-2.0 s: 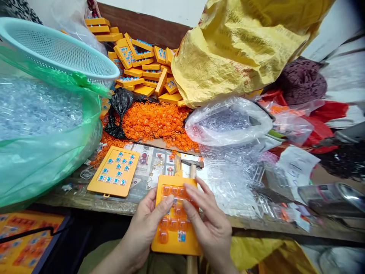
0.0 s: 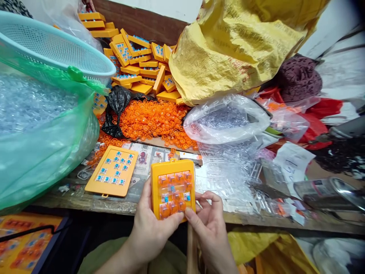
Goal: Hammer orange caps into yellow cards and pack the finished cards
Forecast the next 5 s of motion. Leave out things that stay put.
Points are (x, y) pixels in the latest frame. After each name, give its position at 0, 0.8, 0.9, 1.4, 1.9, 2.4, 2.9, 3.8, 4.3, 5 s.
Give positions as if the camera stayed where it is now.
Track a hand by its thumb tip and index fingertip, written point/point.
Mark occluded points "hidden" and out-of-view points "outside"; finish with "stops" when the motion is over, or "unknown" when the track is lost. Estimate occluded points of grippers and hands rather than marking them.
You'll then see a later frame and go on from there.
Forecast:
yellow card filled with orange caps: (173, 190) (169, 184) (168, 184) (161, 179) (158, 179) (157, 182) (156, 181) (154, 178) (144, 194) (150, 184)
left hand: (186, 208)/(164, 177) (175, 201)/(162, 171) (174, 199)/(161, 171) (173, 193)/(159, 173) (172, 195)/(154, 174) (169, 200)/(146, 176) (168, 196)/(148, 173) (167, 190)/(150, 165) (168, 194)/(153, 166) (146, 176)/(152, 164)
right hand: (189, 207)/(200, 198) (211, 117)/(211, 114) (218, 115)/(213, 113) (182, 197)/(176, 179) (176, 188)/(176, 183) (175, 184)/(182, 169) (174, 190)/(174, 181) (164, 160)/(177, 140) (42, 78)/(49, 105) (154, 174)/(148, 173)

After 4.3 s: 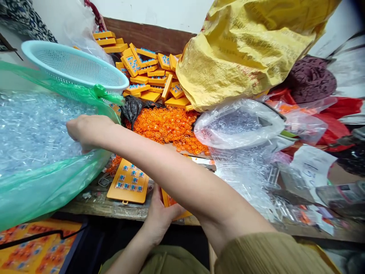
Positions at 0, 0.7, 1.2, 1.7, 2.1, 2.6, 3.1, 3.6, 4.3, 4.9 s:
yellow card filled with orange caps: (171, 202) (180, 193) (180, 192) (187, 195) (199, 195) (170, 186) (154, 178) stops
yellow card with blue squares: (129, 181) (129, 181) (129, 181) (129, 181) (129, 181) (129, 169) (149, 193) (211, 198) (197, 191) (197, 191)
hammer with wooden handle: (209, 167) (209, 167) (209, 167) (209, 167) (209, 167) (209, 167) (209, 167) (250, 197) (225, 197) (230, 202)
left hand: (189, 201)/(169, 172) (166, 183)/(167, 170) (170, 187)/(168, 172) (172, 196)/(168, 177) (163, 192)/(143, 164) (140, 178)/(111, 148) (157, 202)/(143, 149) (194, 207)/(247, 189) (185, 160)/(187, 163) unknown
right hand: (77, 98)/(81, 120) (176, 182)/(170, 181) (179, 194)/(181, 187) (178, 196)/(200, 164) (201, 189)/(205, 167) (164, 176)/(181, 157) (202, 180)/(212, 166) (233, 194)/(233, 183) (211, 200)/(213, 199) (217, 204)/(215, 198)

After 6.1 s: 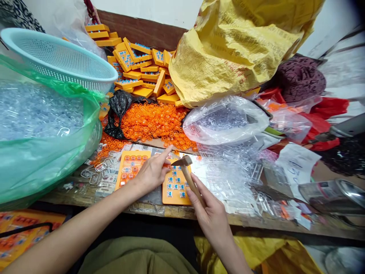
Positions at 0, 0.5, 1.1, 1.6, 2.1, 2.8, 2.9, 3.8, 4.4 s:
hammer with wooden handle: (192, 182) (192, 181) (206, 185) (205, 184) (194, 180) (202, 183) (203, 183) (199, 183) (204, 185)
left hand: (168, 168)/(172, 145) (168, 168)/(171, 145) (176, 153)/(179, 154) (175, 167)/(177, 173) (174, 169)/(178, 148) (170, 151)/(173, 151) (175, 159)/(180, 153) (168, 144)/(171, 141) (167, 147)/(170, 146)
right hand: (191, 191)/(190, 174) (192, 189)/(190, 171) (198, 184)/(208, 173) (197, 184)/(206, 172) (196, 191)/(193, 173) (198, 187)/(203, 175) (200, 188)/(204, 175) (199, 190)/(198, 174) (203, 193)/(203, 177)

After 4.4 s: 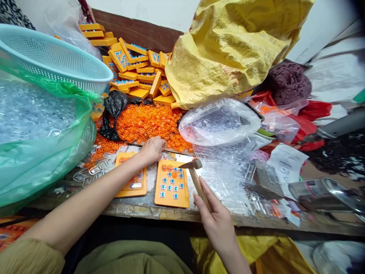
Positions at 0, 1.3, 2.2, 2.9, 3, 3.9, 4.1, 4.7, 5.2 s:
left hand: (163, 148)/(166, 148) (174, 174)/(185, 153) (175, 171)/(181, 149) (174, 172)/(178, 146) (173, 171)/(177, 146) (173, 171)/(177, 145) (176, 170)/(174, 145) (162, 146)/(165, 147) (164, 150)/(167, 151)
right hand: (198, 195)/(198, 179) (200, 197)/(201, 180) (195, 192)/(201, 175) (196, 196)/(192, 177) (195, 196)/(193, 178) (194, 195)/(192, 177) (192, 194)/(198, 176) (182, 194)/(194, 171) (182, 193)/(195, 172)

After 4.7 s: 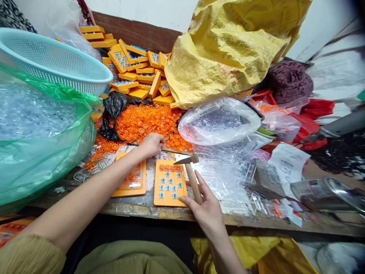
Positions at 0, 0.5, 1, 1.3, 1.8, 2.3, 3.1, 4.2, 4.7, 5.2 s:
hammer with wooden handle: (193, 183) (195, 185) (194, 185) (195, 185) (199, 195) (198, 190) (203, 191) (185, 189) (182, 195) (188, 195)
left hand: (161, 146)/(164, 146) (163, 150)/(167, 151) (162, 151)/(165, 152) (166, 153)/(169, 150) (176, 175)/(185, 162) (177, 176)/(181, 159) (100, 175)/(106, 164) (161, 195)/(167, 184) (158, 179)/(165, 163) (158, 180)/(166, 162)
right hand: (182, 193)/(193, 170) (181, 192)/(194, 171) (181, 192)/(194, 172) (186, 192)/(196, 174) (198, 207)/(197, 188) (198, 203)/(197, 185) (193, 196)/(206, 181) (177, 194)/(186, 175) (185, 210)/(182, 187) (188, 211)/(186, 187)

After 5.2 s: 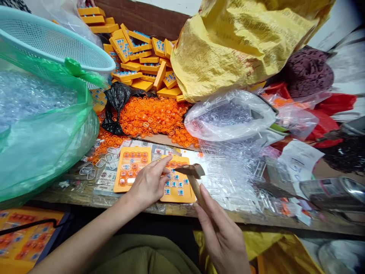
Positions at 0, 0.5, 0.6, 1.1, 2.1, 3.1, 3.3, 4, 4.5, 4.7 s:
hammer with wooden handle: (198, 193) (194, 190) (189, 191) (190, 192) (215, 191) (207, 193) (211, 191) (213, 192) (194, 202) (194, 202)
left hand: (164, 176)/(172, 158) (164, 176)/(176, 156) (163, 175)/(174, 156) (164, 177)/(175, 155) (169, 163)/(177, 152) (175, 165)/(174, 152) (154, 138)/(155, 137) (156, 143)/(160, 144) (168, 184)/(175, 170) (166, 184)/(174, 168)
right hand: (197, 209)/(196, 185) (198, 206)/(197, 183) (195, 206)/(190, 184) (193, 208)/(189, 187) (209, 195)/(216, 179) (205, 201)/(207, 184) (206, 196)/(212, 181) (207, 195)/(214, 180) (196, 215)/(195, 193) (195, 216)/(194, 193)

